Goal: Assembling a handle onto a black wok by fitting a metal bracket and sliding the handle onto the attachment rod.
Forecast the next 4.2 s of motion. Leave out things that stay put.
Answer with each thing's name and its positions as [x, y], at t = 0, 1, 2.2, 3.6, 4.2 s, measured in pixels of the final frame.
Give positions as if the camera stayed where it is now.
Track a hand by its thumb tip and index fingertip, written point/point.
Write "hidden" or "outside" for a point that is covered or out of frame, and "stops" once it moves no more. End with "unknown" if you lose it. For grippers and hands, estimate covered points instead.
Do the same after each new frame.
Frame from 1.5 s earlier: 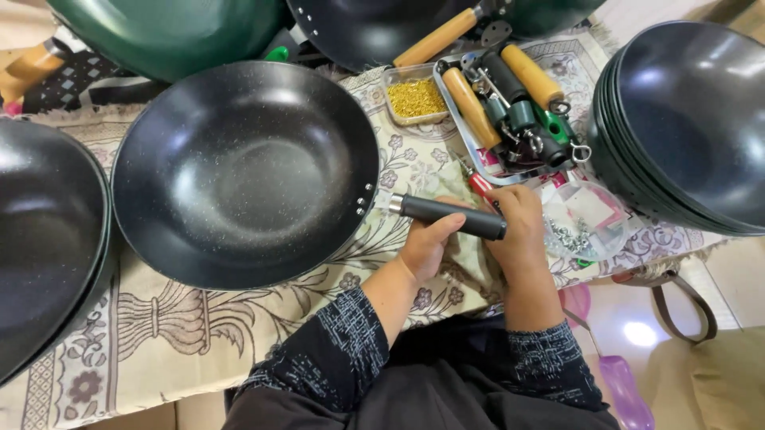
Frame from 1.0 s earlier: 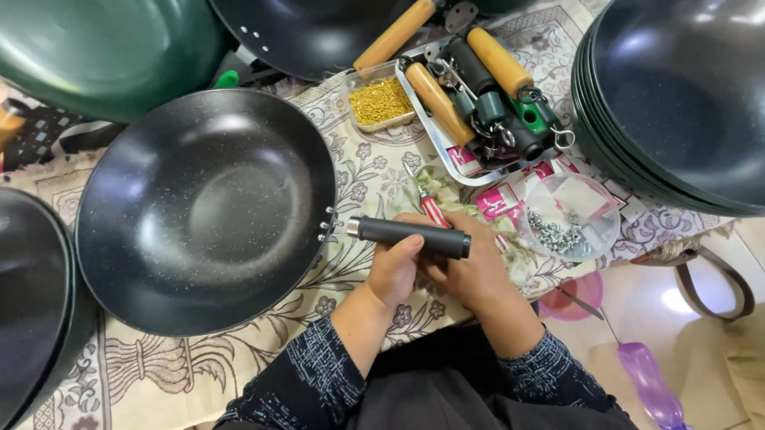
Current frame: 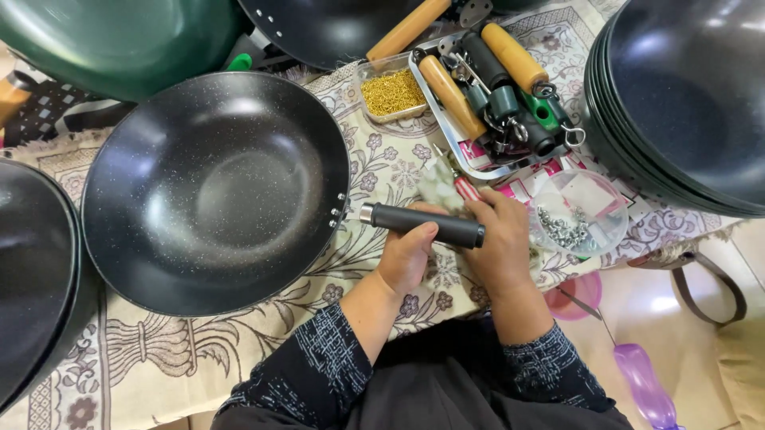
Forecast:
dark green end cap with ring screw: [504, 103] [504, 103] [480, 105] [528, 242] [509, 230]
right hand: [457, 218]/[467, 205] [525, 156]/[523, 146] [484, 121]/[487, 90] [520, 262]/[531, 224] [500, 248]/[513, 211]

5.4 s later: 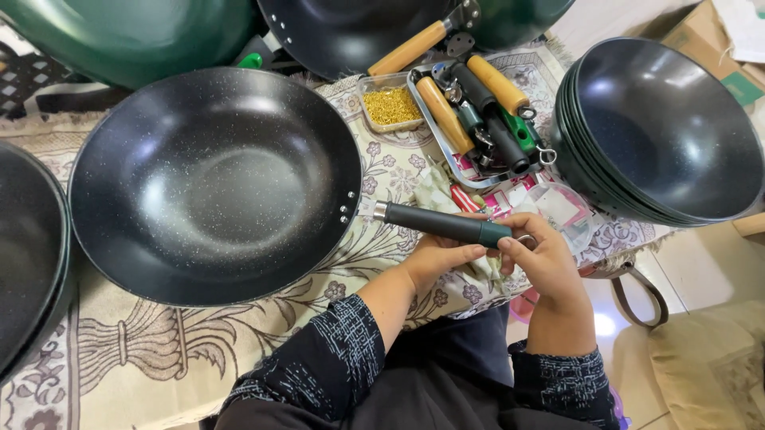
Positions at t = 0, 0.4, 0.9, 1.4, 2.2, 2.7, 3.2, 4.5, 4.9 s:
left hand: [498, 254]/[492, 216] [497, 246]/[486, 227] [497, 250]/[486, 227] [487, 252]/[479, 223] [492, 257]/[484, 224] [496, 251]/[483, 237] [494, 256]/[489, 225] stops
right hand: [501, 240]/[499, 224] [513, 250]/[531, 208] [518, 254]/[524, 242] [533, 234]/[522, 229] [503, 261]/[520, 244] [505, 246]/[511, 234] [519, 262]/[533, 246] [513, 254]/[521, 248] [519, 248]/[531, 231]

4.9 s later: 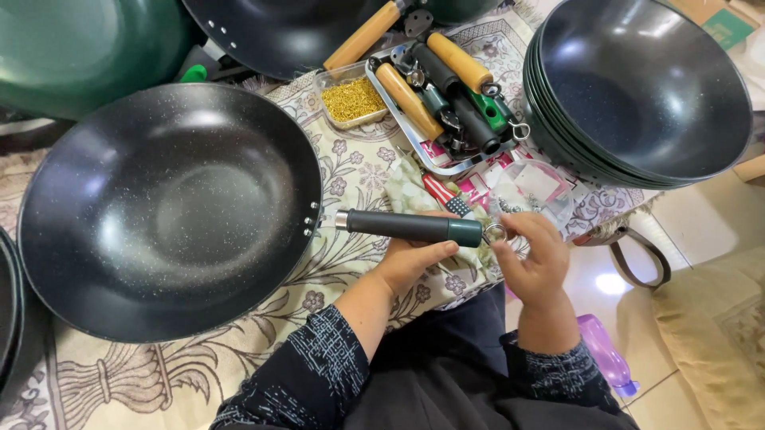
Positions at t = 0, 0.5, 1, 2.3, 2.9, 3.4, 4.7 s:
right hand: [491, 236]/[501, 216] [493, 230]/[497, 216] [491, 237]/[492, 230] [486, 241]/[491, 233] [488, 237]/[489, 239] [492, 235]/[484, 234] [478, 250]/[487, 241]

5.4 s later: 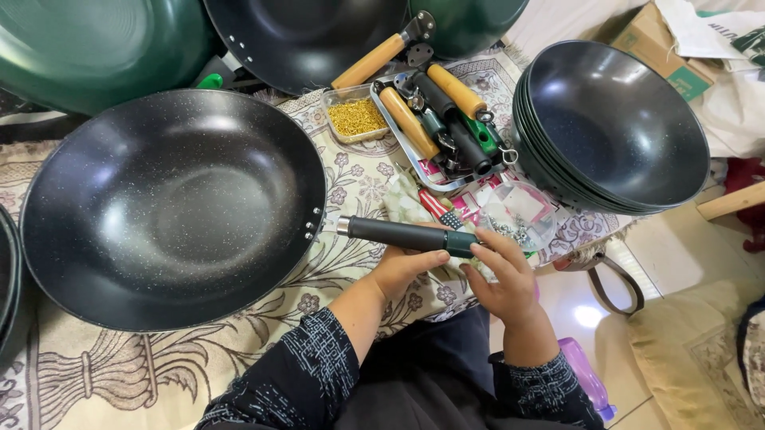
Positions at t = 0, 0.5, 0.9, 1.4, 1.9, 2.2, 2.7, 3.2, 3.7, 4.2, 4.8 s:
right hand: [463, 260]/[473, 244] [466, 252]/[472, 233] [460, 265]/[484, 231] [476, 254]/[481, 245] [484, 242]/[479, 230] [476, 258]/[482, 251] [483, 250]/[482, 243] [479, 258]/[481, 254] [484, 251]/[495, 235] [481, 256]/[478, 248] [482, 253]/[480, 254]

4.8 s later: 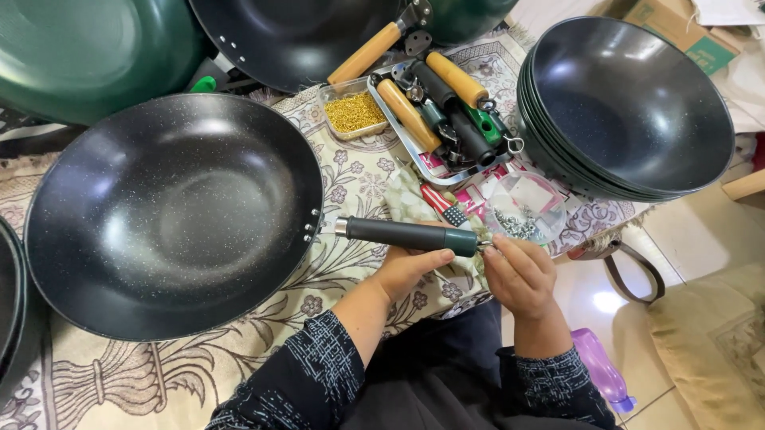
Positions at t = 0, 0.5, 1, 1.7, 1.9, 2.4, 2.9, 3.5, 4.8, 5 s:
black speckled wok with black handle: [174, 217] [174, 218] [173, 218] [173, 216] [173, 219] [177, 221] [183, 222] [196, 227] stops
left hand: [465, 256]/[459, 225] [463, 254]/[455, 226] [463, 256]/[456, 226] [462, 250]/[455, 227] [463, 258]/[460, 226] [469, 257]/[455, 244] [457, 248]/[440, 235] [460, 256]/[473, 231] [384, 279]/[376, 238] [303, 284]/[285, 252]
right hand: [485, 248]/[482, 249] [482, 249]/[481, 241] [480, 246]/[477, 243] [479, 253]/[478, 243] [479, 252]/[478, 242] [483, 250]/[483, 237] [481, 232]/[485, 192] [476, 254]/[484, 232] [470, 242]/[471, 213] [448, 253]/[454, 223]

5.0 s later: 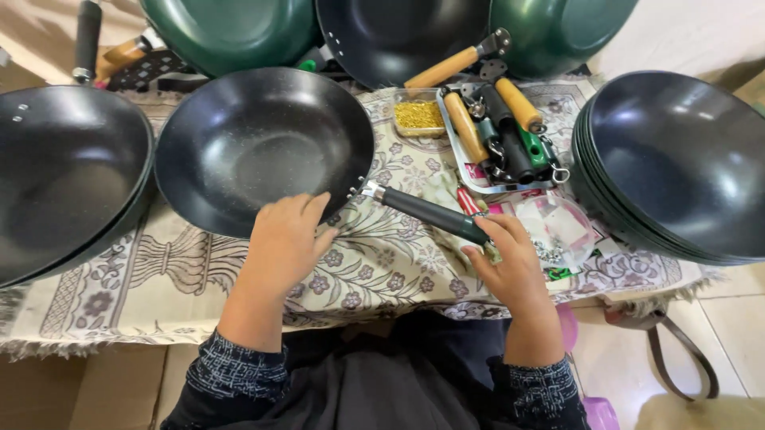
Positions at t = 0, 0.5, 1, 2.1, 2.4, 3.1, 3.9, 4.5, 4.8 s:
black speckled wok with black handle: [264, 153] [261, 154] [261, 153] [252, 145] [252, 147] [257, 131] [257, 142] [252, 151] [254, 152]
dark green end cap with ring screw: [476, 231] [475, 239] [474, 244] [473, 237] [484, 240] [470, 214] [484, 202] [489, 198] [490, 196]
left hand: [332, 230]/[326, 199] [321, 233]/[319, 225] [359, 239]/[368, 222] [466, 254]/[474, 249] [451, 221]/[459, 212] [454, 216]/[467, 212] [434, 187]/[450, 177] [432, 198]/[437, 165] [431, 203]/[439, 168]
right hand: [465, 244]/[476, 217] [467, 248]/[490, 222] [469, 249]/[493, 231] [487, 267]/[507, 245] [482, 254]/[507, 231] [517, 240]/[512, 239] [499, 212]/[504, 199] [483, 219]/[518, 196] [480, 217]/[514, 193]

